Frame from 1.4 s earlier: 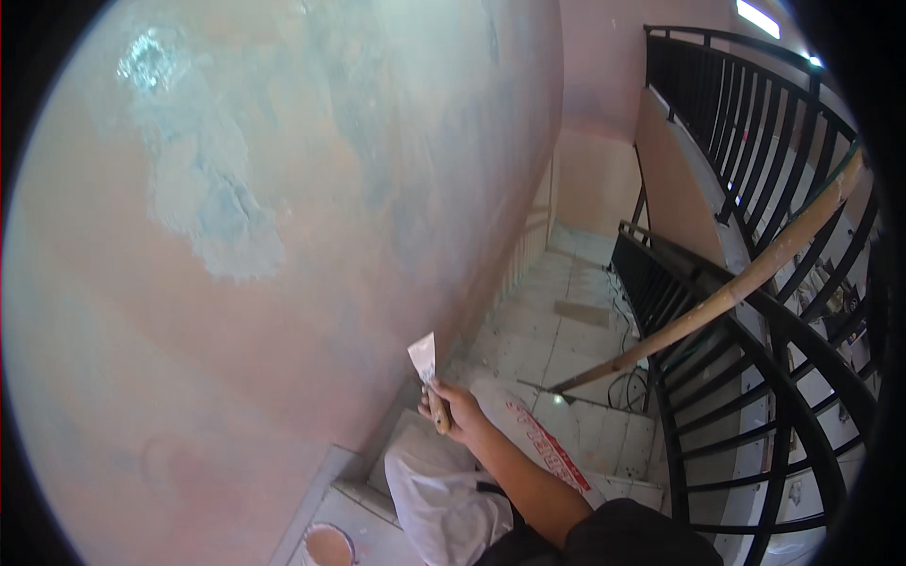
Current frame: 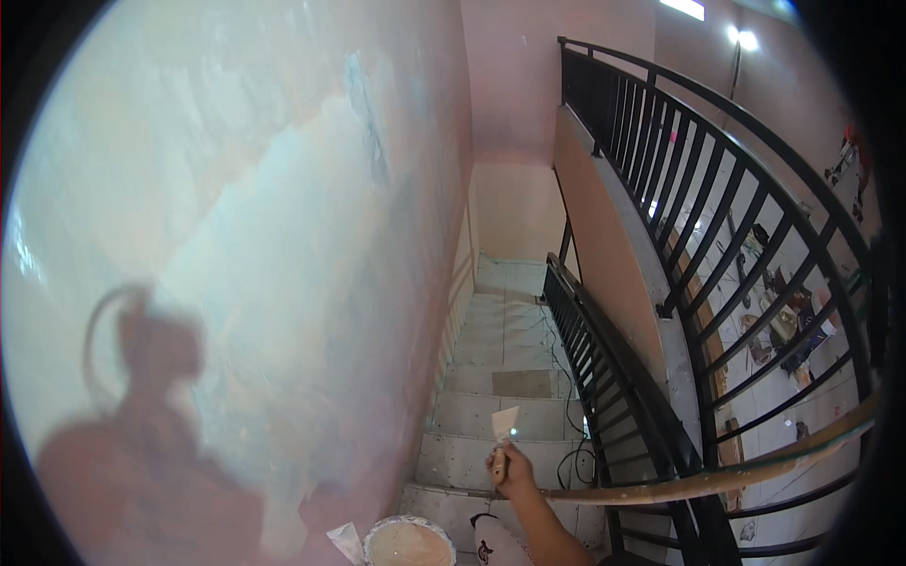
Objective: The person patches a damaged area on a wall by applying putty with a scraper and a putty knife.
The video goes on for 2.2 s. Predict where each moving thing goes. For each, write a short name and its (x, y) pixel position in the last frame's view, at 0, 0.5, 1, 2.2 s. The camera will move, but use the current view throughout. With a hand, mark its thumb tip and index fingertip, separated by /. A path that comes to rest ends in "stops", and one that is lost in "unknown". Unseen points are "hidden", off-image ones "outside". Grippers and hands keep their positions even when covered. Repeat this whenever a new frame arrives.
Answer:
wooden-handled putty knife: (503, 441) (516, 394) (507, 385) (590, 327)
small white tub of peach putty: (409, 545) (397, 513) (409, 478) (458, 322)
scraper with putty-stained green handle: (350, 548) (334, 518) (358, 481) (423, 319)
left hand: outside/(378, 559) (356, 534)/(364, 526) (363, 493)/(373, 479) (428, 321)/(432, 321)
right hand: (504, 443)/(498, 444) (520, 394)/(514, 397) (512, 387)/(504, 389) (595, 327)/(587, 327)

